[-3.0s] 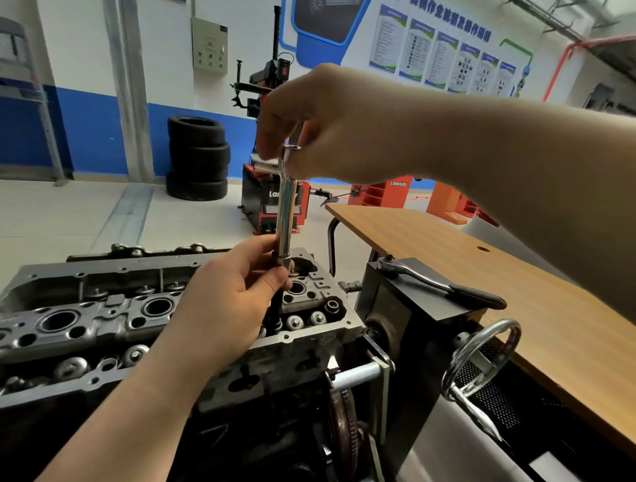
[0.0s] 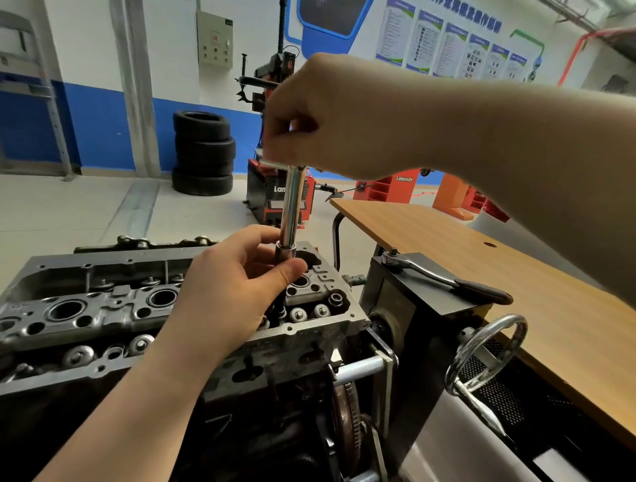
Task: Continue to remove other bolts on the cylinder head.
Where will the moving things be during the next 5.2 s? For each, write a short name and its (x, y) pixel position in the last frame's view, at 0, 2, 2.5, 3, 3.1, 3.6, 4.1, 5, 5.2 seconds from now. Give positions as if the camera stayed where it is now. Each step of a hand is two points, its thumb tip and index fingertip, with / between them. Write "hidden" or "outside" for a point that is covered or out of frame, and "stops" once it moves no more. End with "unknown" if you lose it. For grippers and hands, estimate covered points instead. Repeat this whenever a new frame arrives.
chrome socket extension with black bit: (290, 217) (292, 214) (292, 214) (288, 200) (284, 186) (235, 176) (200, 186) (240, 197) (250, 196)
left hand: (305, 265)/(302, 240) (308, 270)/(293, 249) (309, 265)/(294, 248) (295, 241)/(297, 224) (293, 229)/(296, 212) (248, 227)/(248, 204) (215, 238)/(210, 215) (254, 245)/(251, 229) (261, 249)/(257, 230)

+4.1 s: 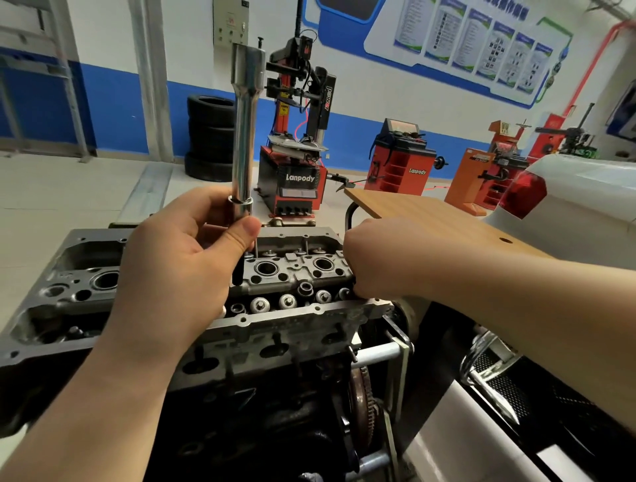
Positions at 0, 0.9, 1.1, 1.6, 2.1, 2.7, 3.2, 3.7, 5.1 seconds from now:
chrome socket extension with black bit: (243, 164) (281, 176) (290, 176) (385, 169) (393, 198) (389, 204) (387, 203) (384, 203) (367, 96)
left hand: (255, 215)/(251, 193) (291, 224)/(290, 207) (297, 229)/(294, 210) (342, 264)/(336, 223) (314, 280)/(312, 271) (318, 280)/(315, 265) (411, 151)/(418, 137) (398, 186)/(399, 164) (382, 85)/(377, 62)
right hand: (373, 276)/(380, 276) (365, 280)/(375, 275) (350, 280)/(366, 276) (363, 154)/(373, 172) (377, 181)/(382, 193) (376, 187)/(386, 188) (386, 196)/(369, 204) (362, 233)/(366, 220) (358, 277)/(372, 270)

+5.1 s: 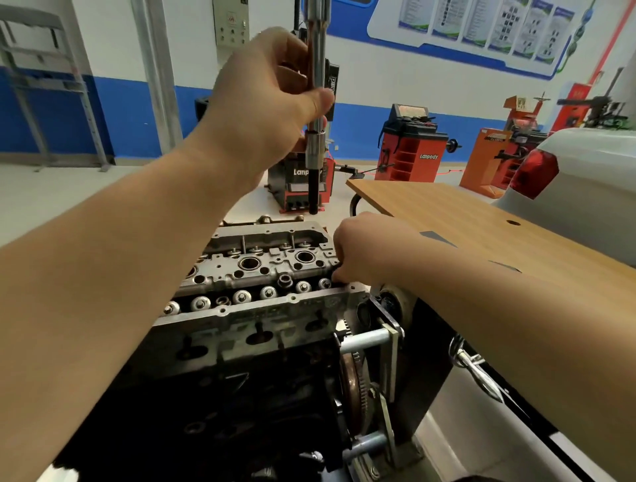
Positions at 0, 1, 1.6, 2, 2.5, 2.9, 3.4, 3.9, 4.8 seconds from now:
chrome socket extension with black bit: (316, 99) (242, 168) (246, 164) (243, 158) (215, 140) (217, 143) (207, 143) (212, 170) (205, 215)
ratchet wrench with black and red handle: (454, 257) (454, 257) (453, 258) (410, 237) (392, 187) (370, 143) (368, 139) (274, 94) (305, 107)
left hand: (329, 88)/(319, 68) (250, 158)/(248, 136) (256, 155)/(251, 136) (253, 138)/(250, 116) (226, 137)/(237, 132) (215, 136)/(236, 154) (196, 127)/(233, 153) (223, 117)/(246, 161) (205, 156)/(232, 185)
right hand: (338, 268)/(350, 261) (408, 251)/(418, 239) (400, 259)/(405, 236) (403, 243)/(402, 242) (339, 99)/(340, 145) (288, 62)/(296, 113) (283, 56)/(291, 123) (250, 5)/(260, 102) (183, 115)/(204, 118)

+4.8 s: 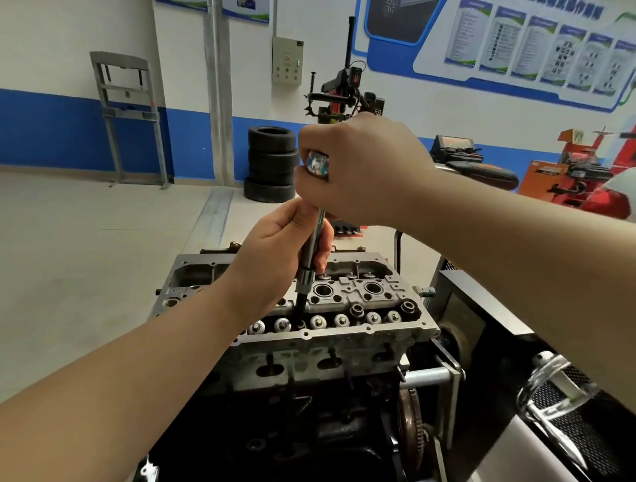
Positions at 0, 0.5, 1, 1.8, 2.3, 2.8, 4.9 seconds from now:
ratchet wrench with black and red handle: (422, 167) (419, 155) (435, 172) (417, 164) (409, 150) (414, 163) (470, 190)
left hand: (316, 198)/(335, 224) (310, 199)/(340, 218) (321, 224)/(339, 231) (314, 227)/(321, 231) (306, 229)/(319, 227) (318, 229)/(323, 217) (331, 235)/(333, 218)
right hand: (302, 164)/(316, 166) (293, 165)/(305, 165) (268, 143)/(314, 165) (277, 148)/(308, 166) (264, 148)/(319, 179) (275, 139)/(320, 174) (401, 155)/(385, 147)

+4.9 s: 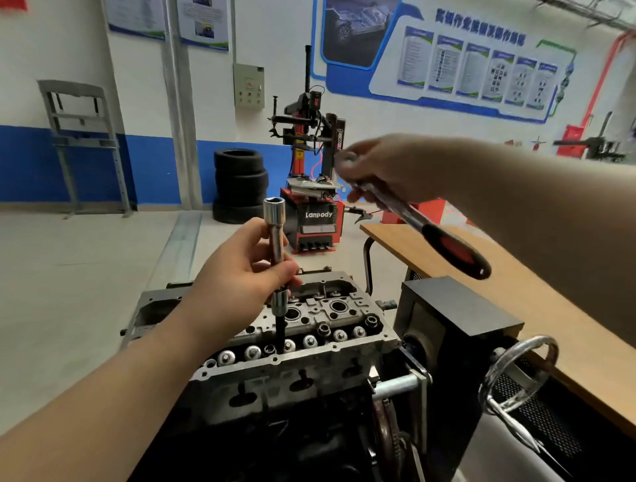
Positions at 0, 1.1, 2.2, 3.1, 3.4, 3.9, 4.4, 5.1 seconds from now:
chrome socket extension with black bit: (278, 273) (280, 270) (270, 270) (271, 272) (269, 270) (271, 269) (263, 269) (269, 269)
ratchet wrench with black and red handle: (409, 215) (430, 286) (425, 317) stops
left hand: (291, 264)/(291, 249) (294, 265)/(290, 244) (271, 277)/(279, 250) (270, 309)/(285, 289) (273, 311)/(279, 276) (271, 309)/(281, 284) (275, 310)/(277, 282) (282, 319)/(273, 290)
right hand: (350, 185)/(336, 179) (414, 285)/(407, 275) (257, 323)/(274, 312) (260, 287)/(275, 289) (271, 282)/(262, 283) (271, 283)/(259, 278) (269, 289)/(258, 283) (265, 283)/(260, 279)

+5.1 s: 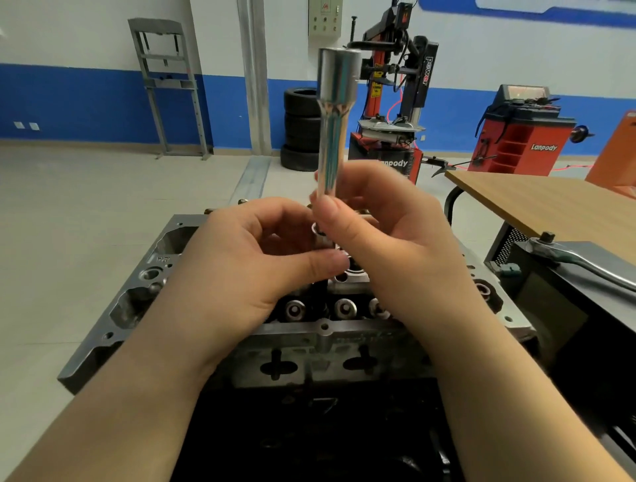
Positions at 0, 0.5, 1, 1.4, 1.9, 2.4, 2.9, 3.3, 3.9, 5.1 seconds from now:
left hand: (342, 266)/(332, 222) (351, 250)/(342, 220) (332, 253)/(340, 216) (331, 248)/(341, 207) (335, 252)/(341, 213) (346, 253)/(336, 215) (342, 255)/(335, 212) (350, 258)/(341, 226) (331, 247)/(341, 212) (338, 262)/(333, 208)
right hand: (318, 206)/(312, 201) (327, 171)/(320, 130) (333, 155)/(338, 114) (338, 144)/(357, 88) (314, 156)/(329, 109) (305, 169)/(321, 145) (311, 176)/(312, 163) (319, 166)/(331, 138) (339, 161)/(338, 120) (355, 188)/(337, 181)

